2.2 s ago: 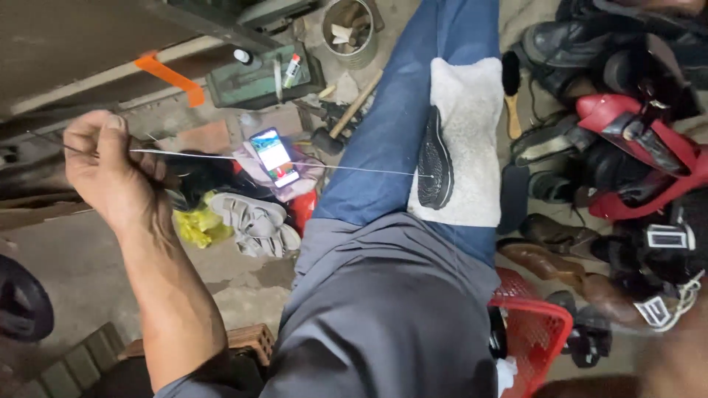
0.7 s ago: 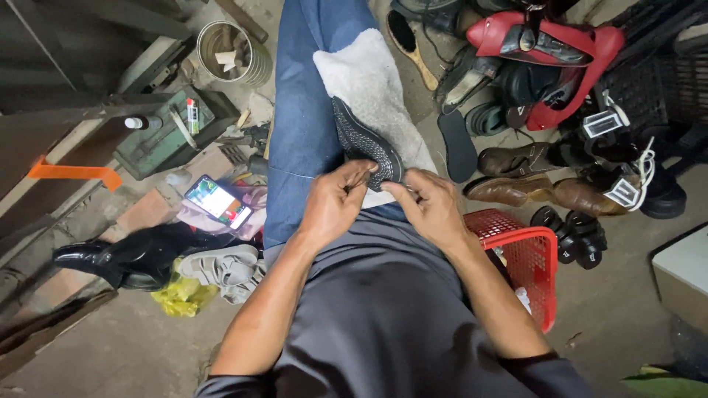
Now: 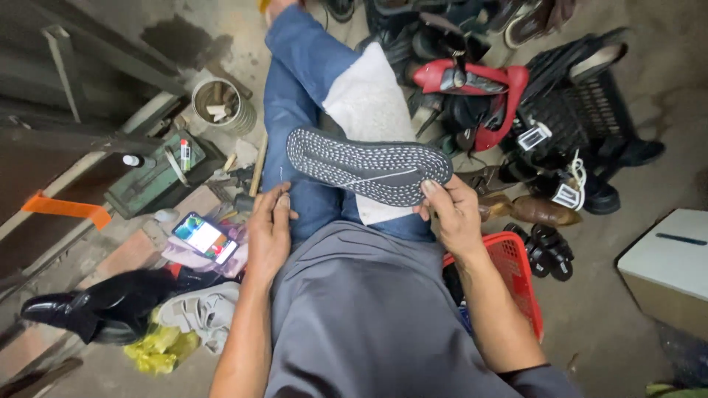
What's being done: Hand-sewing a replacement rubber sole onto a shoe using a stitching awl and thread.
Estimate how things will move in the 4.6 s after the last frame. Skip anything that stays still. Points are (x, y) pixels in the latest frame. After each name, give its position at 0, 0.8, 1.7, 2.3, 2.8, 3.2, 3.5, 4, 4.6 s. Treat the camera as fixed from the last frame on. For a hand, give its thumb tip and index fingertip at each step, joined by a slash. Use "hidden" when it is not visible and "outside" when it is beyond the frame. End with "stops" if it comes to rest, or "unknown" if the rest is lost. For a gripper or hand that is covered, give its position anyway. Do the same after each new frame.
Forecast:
black stitched shoe sole: (368, 166) (426, 174) (393, 173) (399, 161) (416, 148) (377, 138) (360, 135) (339, 135) (342, 135)
stitching awl: hidden hidden (393, 176) (445, 149) (439, 148) (376, 130) (373, 127) (353, 125) (320, 139)
white sewing thread: (376, 178) (376, 178) (376, 178) (376, 178) (376, 178) (376, 178) (376, 178) (343, 140) (346, 136)
left hand: (283, 201)/(290, 188) (344, 218)/(352, 203) (380, 202)/(380, 175) (423, 164)/(441, 151) (410, 167)/(435, 145) (356, 142)/(374, 134) (336, 128)/(357, 129) (312, 120)/(329, 123) (333, 124)/(333, 132)
right hand: (427, 183)/(421, 195) (499, 209)/(485, 214) (443, 183)/(435, 187) (444, 177)/(444, 168) (448, 166)/(455, 176) (381, 147)/(395, 145) (378, 148)/(381, 140) (368, 131)/(367, 130) (363, 129)/(353, 108)

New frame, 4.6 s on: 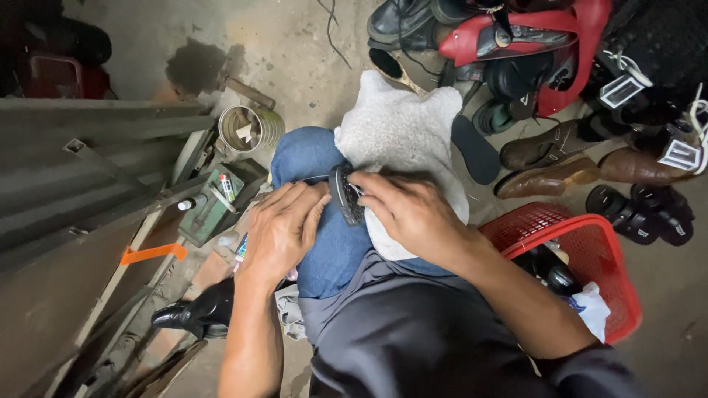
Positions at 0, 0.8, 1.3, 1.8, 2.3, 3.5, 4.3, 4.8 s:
black stitched shoe sole: (345, 195) (353, 193) (370, 185) (392, 179) (386, 179) (377, 190) (415, 189) (421, 182)
stitching awl: (324, 202) (292, 219) (322, 222) (354, 203) (237, 241) (345, 221) (382, 202) (410, 187)
white sewing thread: (354, 186) (320, 178) (316, 177) (316, 179) (319, 207) (288, 212) (319, 195) (319, 195)
left hand: (328, 196)/(334, 198) (314, 211)/(309, 225) (345, 210)/(346, 209) (366, 192)/(361, 190) (238, 240)/(237, 241) (365, 205)/(370, 193) (354, 217)/(365, 198) (384, 219)/(405, 202)
right hand: (363, 196)/(348, 174) (423, 210)/(411, 218) (367, 210)/(376, 175) (403, 193)/(410, 198) (398, 195)/(417, 200) (445, 173)/(439, 178) (456, 184)/(459, 195) (450, 184)/(452, 187)

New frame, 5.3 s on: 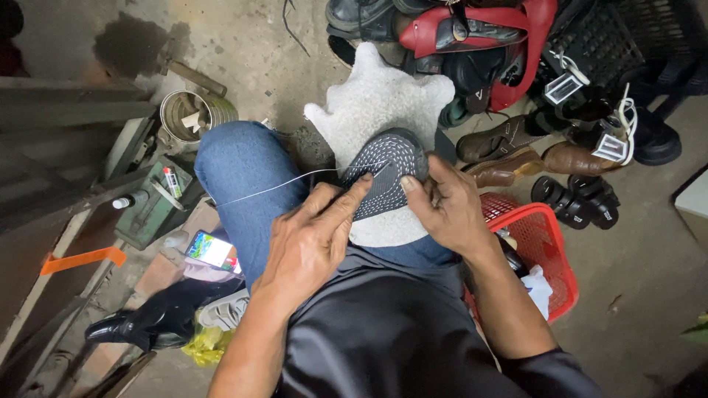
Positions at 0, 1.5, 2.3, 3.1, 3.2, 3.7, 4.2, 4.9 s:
black stitched shoe sole: (384, 175) (310, 193) (309, 195) (330, 188) (333, 188) (360, 177) stops
stitching awl: (375, 176) hidden (275, 202) (297, 226) (299, 212) (321, 198) (329, 208) (340, 221)
white sewing thread: (279, 185) (315, 177) (285, 188) (253, 201) (249, 202) (251, 201) (237, 212) (271, 205)
left hand: (348, 204)/(374, 187) (293, 191)/(299, 189) (288, 208)/(265, 220) (312, 210)/(310, 229) (308, 196)/(304, 217) (337, 191)/(332, 192) (80, 268)/(90, 298) (346, 197)/(357, 188)
right hand: (402, 179)/(416, 189) (346, 197)/(331, 194) (351, 207)/(361, 223) (337, 202)/(350, 195) (343, 199)/(355, 197) (371, 190)/(382, 197) (371, 188)/(403, 192) (401, 171)/(408, 179)

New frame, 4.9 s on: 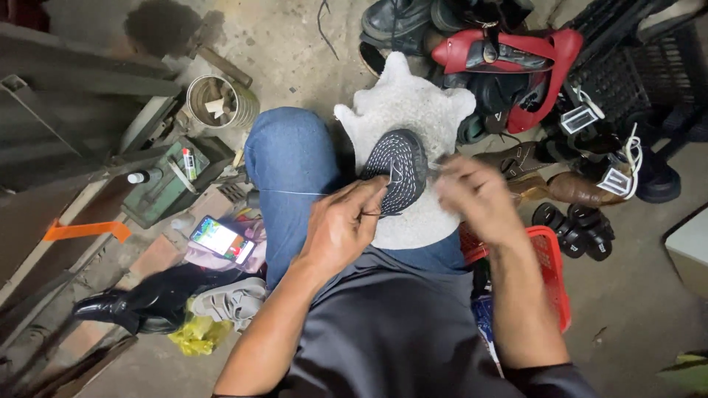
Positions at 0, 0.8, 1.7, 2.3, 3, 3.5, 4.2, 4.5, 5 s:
black stitched shoe sole: (395, 172) (394, 171) (421, 200) (421, 199) (392, 200) (337, 193) (337, 193) (335, 196) (350, 191)
stitching awl: (371, 216) (378, 214) (404, 196) (414, 194) (381, 193) hidden hidden hidden (318, 163)
white sewing thread: (304, 193) (299, 192) (325, 185) (325, 185) (325, 185) (356, 159) (344, 166) (328, 159) (322, 160)
left hand: (379, 193)/(390, 186) (380, 189)/(392, 176) (377, 230)/(390, 198) (383, 230)/(405, 202) (356, 221)/(379, 194) (288, 178)/(312, 165) (297, 169)/(309, 161) (296, 171)/(309, 167) (332, 165)/(303, 177)
right hand: (432, 176)/(437, 184) (401, 201)/(424, 205) (456, 192)/(470, 206) (450, 199)/(468, 210) (399, 217)/(413, 204) (391, 162)/(389, 160) (367, 182)/(353, 183) (337, 159)/(320, 148) (364, 158)/(341, 131)

